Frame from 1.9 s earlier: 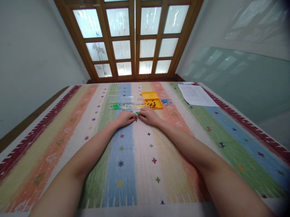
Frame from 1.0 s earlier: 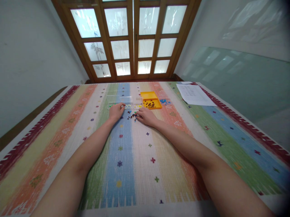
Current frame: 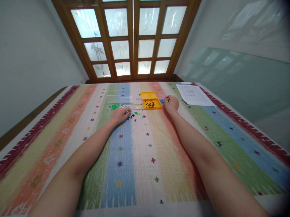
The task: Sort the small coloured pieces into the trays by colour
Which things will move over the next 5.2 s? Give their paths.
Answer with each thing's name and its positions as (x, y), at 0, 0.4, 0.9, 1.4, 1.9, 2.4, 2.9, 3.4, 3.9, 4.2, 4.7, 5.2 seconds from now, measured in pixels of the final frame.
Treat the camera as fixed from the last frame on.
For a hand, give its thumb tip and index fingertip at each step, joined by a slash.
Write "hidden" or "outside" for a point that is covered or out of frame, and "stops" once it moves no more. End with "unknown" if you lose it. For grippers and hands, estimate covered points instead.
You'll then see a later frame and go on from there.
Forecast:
small green piece: hidden hidden hidden (134, 116) (126, 105) (121, 104) hidden hidden hidden hidden hidden hidden
small blue piece: hidden hidden hidden hidden hidden hidden hidden (133, 114) (137, 113) (139, 111) (157, 100) hidden
left hand: (130, 113)/(131, 112) (131, 118)/(133, 117) (132, 118)/(133, 118) (133, 118)/(132, 118) (125, 105)/(125, 106) (122, 105)/(122, 105) (123, 106)/(124, 106) (131, 113)/(131, 113) (133, 115)/(134, 116) (133, 115)/(133, 116) (133, 115)/(134, 115) (141, 119)/(143, 118)
right hand: (167, 99)/(166, 99) (163, 100)/(161, 99) (154, 102)/(152, 102) (152, 104)/(150, 104) (148, 105)/(146, 105) (140, 113)/(138, 113) (137, 117)/(135, 117) (138, 115)/(138, 116) (139, 115)/(138, 115) (139, 112)/(139, 113) (155, 100)/(156, 102) (151, 103)/(151, 105)

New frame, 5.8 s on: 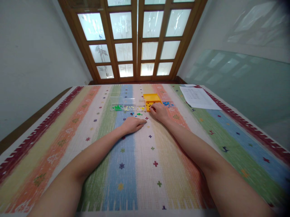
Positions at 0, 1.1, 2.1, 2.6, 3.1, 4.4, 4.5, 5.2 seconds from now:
small green piece: hidden hidden hidden (135, 114) (128, 107) hidden hidden hidden
small blue piece: (132, 114) (132, 114) (132, 114) (132, 114) (132, 114) (157, 105) (165, 101) (164, 102)
left hand: (143, 125)/(146, 123) (138, 116)/(139, 115) (131, 112)/(133, 111) (134, 114)/(136, 115) (128, 108)/(129, 107) (133, 115)/(135, 115) (135, 117)/(137, 117) (138, 120)/(139, 122)
right hand: (151, 108)/(151, 110) (153, 110)/(152, 112) (148, 114)/(148, 115) (147, 114)/(148, 116) (147, 115)/(147, 116) (158, 105)/(158, 106) (165, 102)/(164, 103) (167, 103)/(165, 102)

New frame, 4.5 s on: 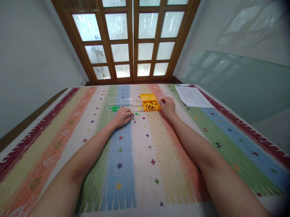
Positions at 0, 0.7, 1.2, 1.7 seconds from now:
left hand: (132, 117)/(134, 117) (135, 120)/(136, 122) (135, 121)/(137, 122) (129, 111)/(130, 111)
right hand: (161, 102)/(160, 102) (162, 102)/(161, 102) (159, 103)/(158, 103) (155, 104)/(154, 105)

